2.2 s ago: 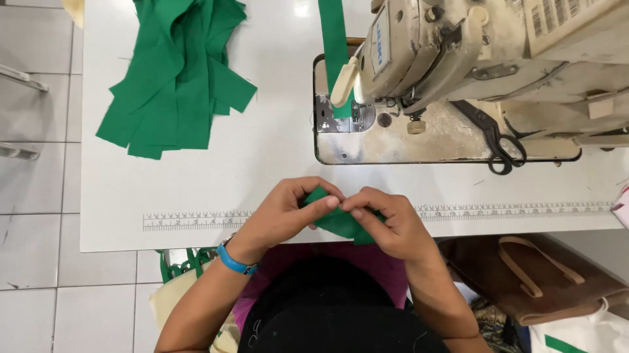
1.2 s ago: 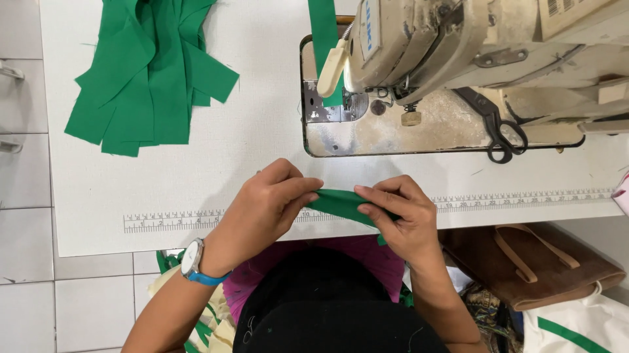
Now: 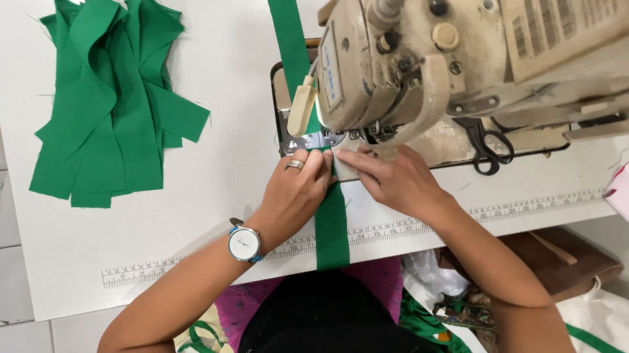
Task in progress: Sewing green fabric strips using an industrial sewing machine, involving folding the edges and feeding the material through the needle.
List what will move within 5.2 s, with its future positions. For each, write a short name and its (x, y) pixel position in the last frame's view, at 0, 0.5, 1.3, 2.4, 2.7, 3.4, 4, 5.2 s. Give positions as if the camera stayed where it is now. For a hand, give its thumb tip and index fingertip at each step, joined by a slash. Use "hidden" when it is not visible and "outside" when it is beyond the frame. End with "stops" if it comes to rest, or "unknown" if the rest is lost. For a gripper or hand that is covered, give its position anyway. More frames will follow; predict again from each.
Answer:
green fabric strip: (331, 211) (323, 199) (321, 208) (324, 199) (321, 182) (316, 162) (312, 142) (311, 108)
left hand: (333, 170)/(327, 153) (323, 163)/(325, 146) (321, 155)/(325, 143) (341, 197)/(335, 163) (338, 182)/(331, 145) (329, 213)/(322, 212) (344, 205)/(333, 174) (312, 164)/(321, 159)
right hand: (361, 168)/(339, 155) (358, 156)/(338, 149) (363, 151)/(351, 138) (336, 182)/(337, 185) (333, 171)/(327, 167) (336, 168)/(325, 166) (332, 179)/(334, 181) (333, 155)/(322, 146)

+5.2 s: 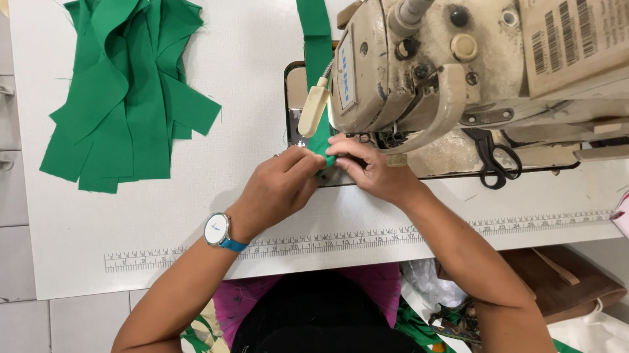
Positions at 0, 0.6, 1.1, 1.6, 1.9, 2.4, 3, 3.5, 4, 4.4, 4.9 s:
green fabric strip: (319, 113) (318, 112) (318, 121) (312, 92) (309, 79) (302, 58) stops
green fabric strip: (95, 83) (95, 83) (95, 83) (95, 83) (95, 83) (95, 83) (101, 103) (332, 267) (327, 245) (340, 240) (327, 233)
left hand: (317, 168)/(326, 164) (320, 170)/(327, 165) (346, 209)/(339, 183) (335, 194)/(332, 169) (336, 192)/(329, 162) (325, 174)/(314, 141) (161, 92)/(158, 102) (314, 271)/(298, 210) (290, 242)/(295, 222) (293, 243)/(302, 226) (302, 206)/(314, 202)
right hand: (338, 161)/(328, 151) (334, 162)/(324, 154) (339, 185)/(336, 193) (336, 173)/(338, 176) (330, 172)/(327, 161) (339, 167)/(331, 144) (347, 177)/(341, 169) (319, 268)/(326, 272) (348, 259)/(344, 221) (345, 248)/(343, 225) (338, 240)/(333, 234)

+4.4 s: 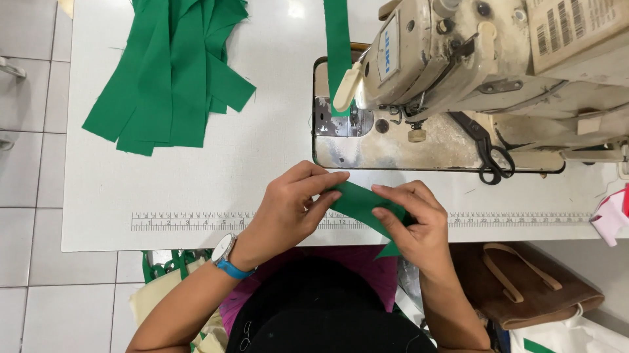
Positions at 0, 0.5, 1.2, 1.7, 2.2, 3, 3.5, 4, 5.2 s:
green fabric strip: (366, 206) (351, 204) (343, 198) (338, 191) (335, 193) (335, 191) (334, 193) (335, 194) (345, 185)
left hand: (335, 192)/(346, 177) (342, 166)/(351, 163) (353, 151)/(351, 144) (355, 146)/(356, 128) (353, 140)/(356, 127) (350, 137)/(355, 129) (354, 147)/(358, 130) (355, 143)/(359, 130) (364, 157)/(364, 136)
right hand: (374, 208)/(374, 187) (365, 204)/(361, 199) (377, 163)/(365, 151) (374, 142)/(352, 123) (382, 135)/(358, 122) unknown

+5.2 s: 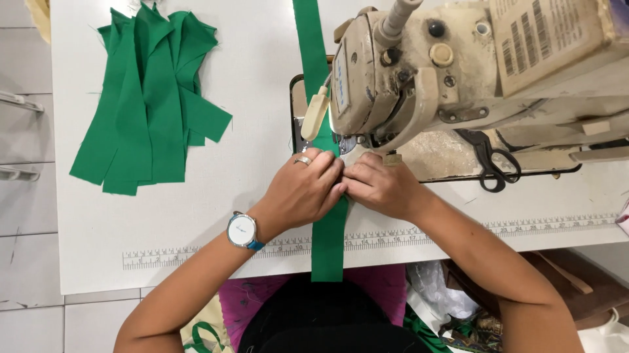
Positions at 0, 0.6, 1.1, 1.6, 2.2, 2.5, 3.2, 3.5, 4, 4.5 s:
green fabric strip: (332, 208) (332, 182) (328, 183) (330, 163) (328, 143) (323, 143) (327, 135) stops
left hand: (343, 184)/(343, 160) (354, 202)/(338, 193) (336, 226)/(332, 224) (348, 203)/(346, 179) (345, 184)/(341, 149) (334, 186)/(335, 174) (336, 167)/(344, 166) (333, 178)/(340, 175) (336, 185)/(335, 185) (343, 197)/(341, 197)
right hand: (344, 180)/(344, 184) (344, 168)/(338, 162) (339, 174)/(332, 176) (338, 204)/(343, 203) (341, 167)/(341, 170) (338, 165)/(328, 160) (344, 167)/(335, 160) (339, 174)/(333, 167) (336, 182)/(331, 176) (344, 191)/(345, 194)

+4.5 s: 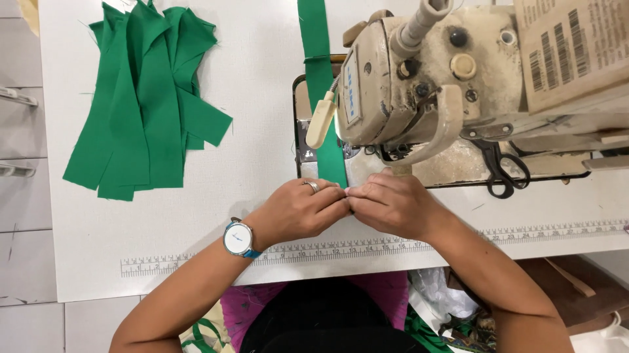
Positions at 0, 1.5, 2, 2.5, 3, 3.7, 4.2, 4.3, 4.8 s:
green fabric strip: (327, 140) (313, 66) stops
green fabric strip: (127, 112) (127, 112) (97, 102) (348, 299) (338, 261) (345, 242) (339, 218) (341, 223) (326, 218)
left hand: (348, 204)/(346, 204) (240, 109)/(235, 92) (151, 78)/(153, 83) (339, 305)/(335, 270) (300, 262)/(305, 250) (313, 222)/(323, 218) (331, 153)/(330, 159) (333, 165)/(333, 168) (341, 160)/(334, 147)
right hand: (350, 198)/(350, 201) (352, 180)/(342, 160) (349, 212)/(343, 195) (333, 289)/(336, 279) (351, 266)/(359, 242) (349, 236)/(344, 229) (338, 208)/(340, 195) (342, 211)/(341, 200) (366, 176)/(345, 168)

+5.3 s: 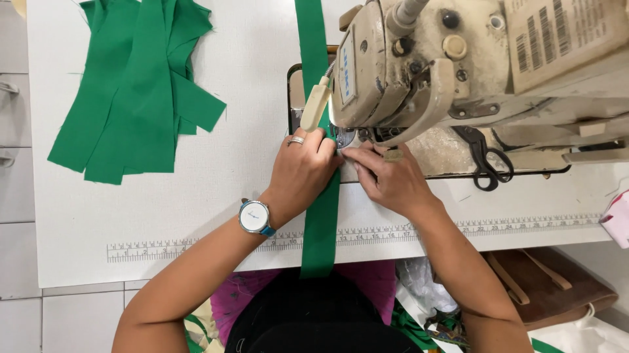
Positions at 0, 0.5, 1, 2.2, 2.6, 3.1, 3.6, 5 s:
green fabric strip: (322, 204) (324, 186) (329, 171) (324, 161) (325, 163) (325, 141) (322, 112) (316, 82)
left hand: (339, 156)/(325, 150) (330, 215)/(325, 209) (342, 200)/(336, 194) (329, 212)/(324, 208) (335, 212)/(331, 208) (347, 193)/(340, 160) (339, 175)/(348, 163) (335, 178)/(326, 168)
right hand: (357, 162)/(340, 154) (345, 159)/(330, 159) (346, 186)/(343, 187) (338, 151)/(327, 146) (337, 187)/(335, 188) (342, 179)/(344, 179) (340, 152)/(330, 153) (338, 169)/(335, 162)

